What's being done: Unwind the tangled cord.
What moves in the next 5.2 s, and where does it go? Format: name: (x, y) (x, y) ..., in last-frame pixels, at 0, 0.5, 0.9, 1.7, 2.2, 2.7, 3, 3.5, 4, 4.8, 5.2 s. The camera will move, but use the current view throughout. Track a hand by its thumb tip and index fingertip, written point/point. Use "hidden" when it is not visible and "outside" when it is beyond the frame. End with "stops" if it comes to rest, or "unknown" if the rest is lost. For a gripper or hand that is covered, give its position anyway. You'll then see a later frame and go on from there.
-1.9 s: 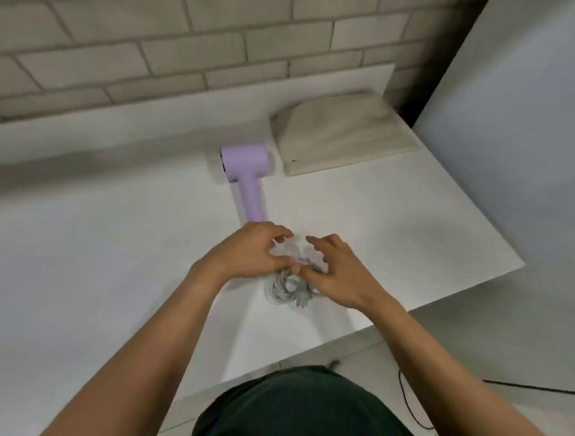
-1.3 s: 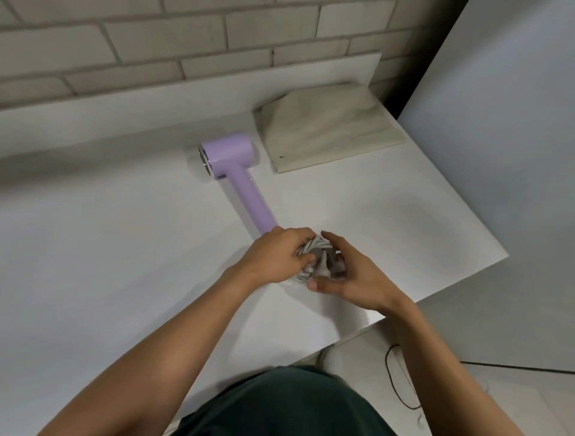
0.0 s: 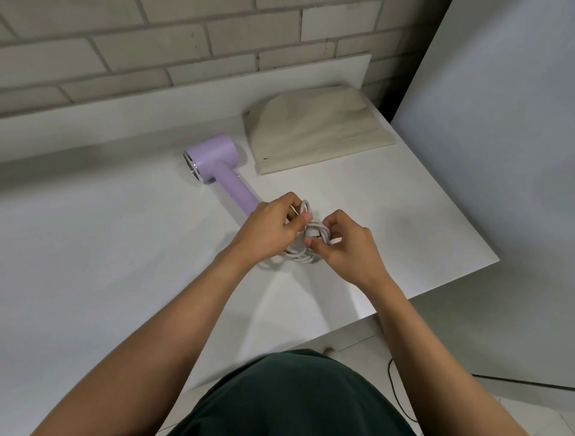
coiled grey power cord with plug: (306, 238) (302, 244) (297, 246) (284, 235) (269, 227) (269, 239) (266, 246) (265, 244) (260, 253) (273, 256) (266, 257)
purple hair dryer: (221, 169) (218, 170) (217, 170) (212, 159) (205, 156) (205, 156) (205, 156) (202, 159) (205, 168) stops
left hand: (309, 213)/(303, 215) (307, 238)/(304, 231) (299, 236)/(297, 231) (269, 215)/(278, 221) (253, 213)/(260, 212) (265, 242)/(271, 229) (264, 245)/(267, 229) (265, 242)/(261, 220) (237, 222)/(244, 222) (269, 254)/(267, 241) (258, 245)/(264, 240)
right hand: (306, 241)/(324, 233) (315, 221)/(311, 230) (314, 215)/(312, 225) (310, 211)/(305, 196) (299, 260)/(295, 239) (309, 243)/(308, 226) (319, 261)/(306, 250) (280, 243)/(274, 231) (278, 261)/(274, 244) (283, 248)/(293, 247) (270, 254)/(273, 246)

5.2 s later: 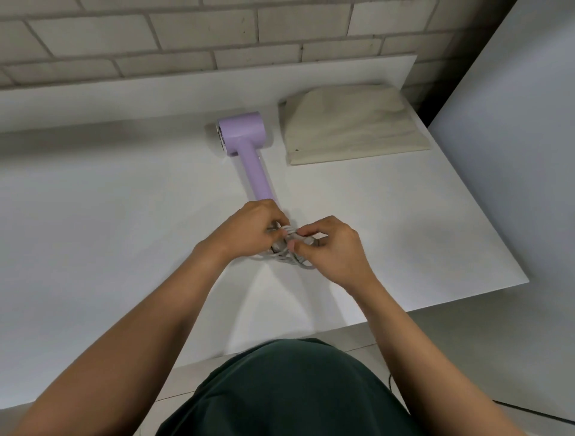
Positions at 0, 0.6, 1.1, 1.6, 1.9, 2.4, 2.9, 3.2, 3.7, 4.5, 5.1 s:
coiled grey power cord with plug: (289, 245) (300, 245) (292, 248) (296, 244) (296, 251) (304, 242) (306, 256) (308, 257) (317, 251) (324, 243) (319, 247)
left hand: (282, 232)/(289, 229) (290, 244)/(296, 231) (271, 228)/(281, 216) (268, 213)/(270, 215) (284, 227)/(286, 224) (265, 198)/(268, 204) (318, 215)/(316, 206) (325, 219)/(325, 215) (309, 233)/(311, 228) (296, 247)/(297, 234) (293, 221)/(297, 217)
right hand: (294, 242)/(297, 235) (294, 252)/(304, 229) (311, 246)/(302, 228) (314, 250)/(307, 229) (301, 252)/(299, 233) (320, 237)/(317, 234) (327, 192)/(326, 179) (326, 205)/(328, 204) (330, 210)/(332, 207) (320, 282)/(316, 265) (336, 240)/(331, 234)

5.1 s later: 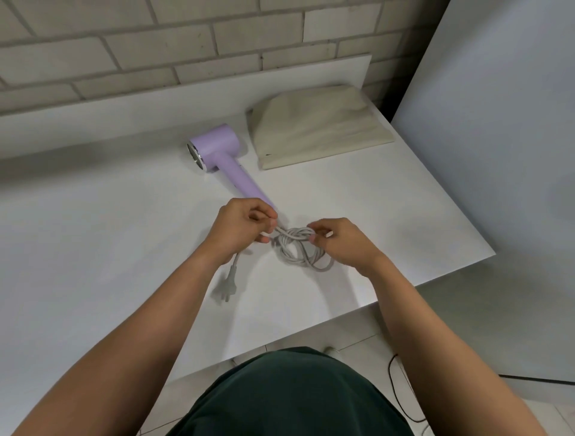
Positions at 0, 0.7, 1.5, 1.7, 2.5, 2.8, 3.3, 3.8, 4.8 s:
coiled grey power cord with plug: (296, 245) (300, 241) (293, 240) (293, 239) (294, 231) (290, 233) (284, 233) (274, 235) (268, 239)
left hand: (268, 223)/(272, 219) (304, 238)/(309, 211) (292, 233)/(289, 236) (293, 234)/(289, 234) (292, 232)/(294, 214) (287, 224)/(293, 213) (280, 215)/(281, 214) (270, 217)/(276, 220) (254, 239)/(278, 219)
right hand: (312, 237)/(308, 232) (330, 213)/(315, 205) (306, 210)/(300, 207) (322, 191)/(316, 192) (312, 202)/(309, 204) (304, 210)/(295, 196) (344, 197)/(347, 193) (327, 216)/(326, 211) (282, 230)/(273, 209)

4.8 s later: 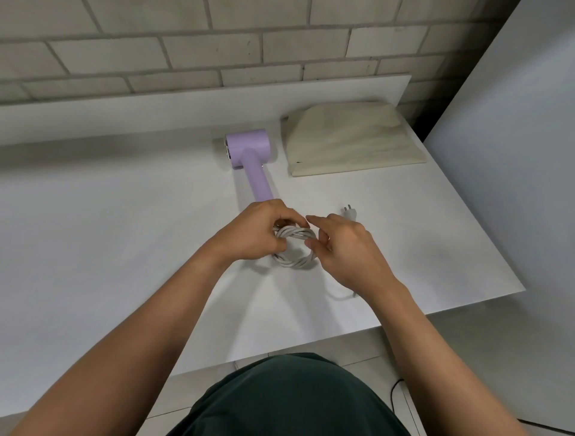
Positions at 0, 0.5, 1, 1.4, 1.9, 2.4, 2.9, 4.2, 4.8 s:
coiled grey power cord with plug: (295, 245) (309, 241) (310, 238) (310, 237) (311, 233) (310, 237) (311, 222) (326, 223) (324, 225)
left hand: (281, 244)/(307, 226) (306, 233)/(297, 210) (294, 215)/(301, 218) (290, 204)/(298, 196) (279, 181)/(282, 189) (307, 210)/(325, 193) (292, 170)/(295, 175) (298, 189)/(309, 186) (318, 207)/(319, 205)
right hand: (310, 238)/(303, 216) (319, 234)/(315, 223) (315, 237)/(324, 234) (317, 235)/(324, 231) (315, 234)/(313, 225) (310, 233)/(305, 227) (313, 229)/(309, 221) (334, 215)/(329, 226) (332, 217)/(327, 225)

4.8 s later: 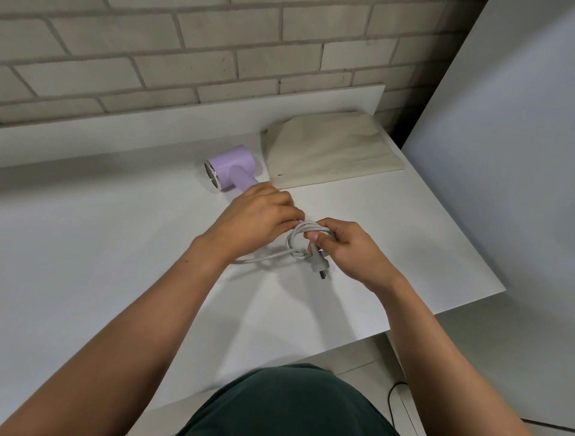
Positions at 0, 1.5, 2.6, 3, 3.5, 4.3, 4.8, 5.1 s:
left hand: (298, 223)/(299, 220) (289, 227)/(296, 222) (303, 235)/(303, 232) (299, 221)/(300, 227) (304, 222)/(305, 228) (300, 231)/(291, 240) stops
right hand: (313, 232)/(309, 240) (315, 241)/(314, 237) (313, 254)/(316, 247) (340, 210)/(342, 213) (343, 226)/(324, 201) (357, 200)/(357, 195) (332, 208)/(331, 210) (354, 194)/(353, 188)

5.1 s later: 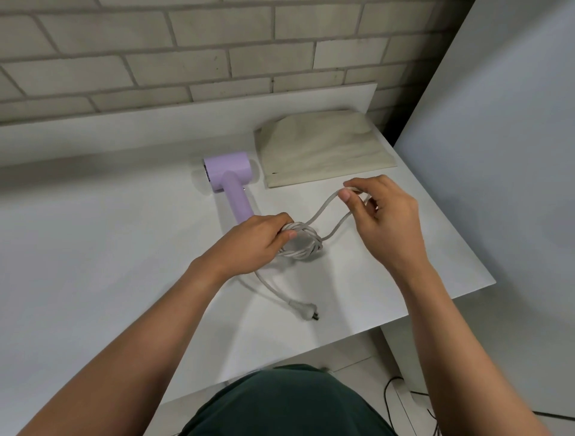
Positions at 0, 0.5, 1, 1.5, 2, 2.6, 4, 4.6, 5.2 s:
coiled grey power cord with plug: (301, 241) (295, 243) (299, 237) (295, 249) (299, 244) (299, 244) (294, 239) (286, 247) (276, 249)
left hand: (292, 230)/(284, 240) (291, 222)/(287, 236) (294, 228)/(288, 237) (295, 231)/(291, 240) (288, 234)/(281, 244) (287, 237)/(287, 242) (279, 229)/(286, 230) (272, 233)/(286, 226) (271, 231)/(277, 228)
right hand: (348, 190)/(347, 184) (320, 230)/(295, 212) (335, 197)/(335, 194) (306, 232)/(293, 215) (326, 207)/(319, 207) (307, 221)/(304, 222) (319, 218)/(313, 210) (348, 202)/(339, 199) (355, 241)/(345, 241)

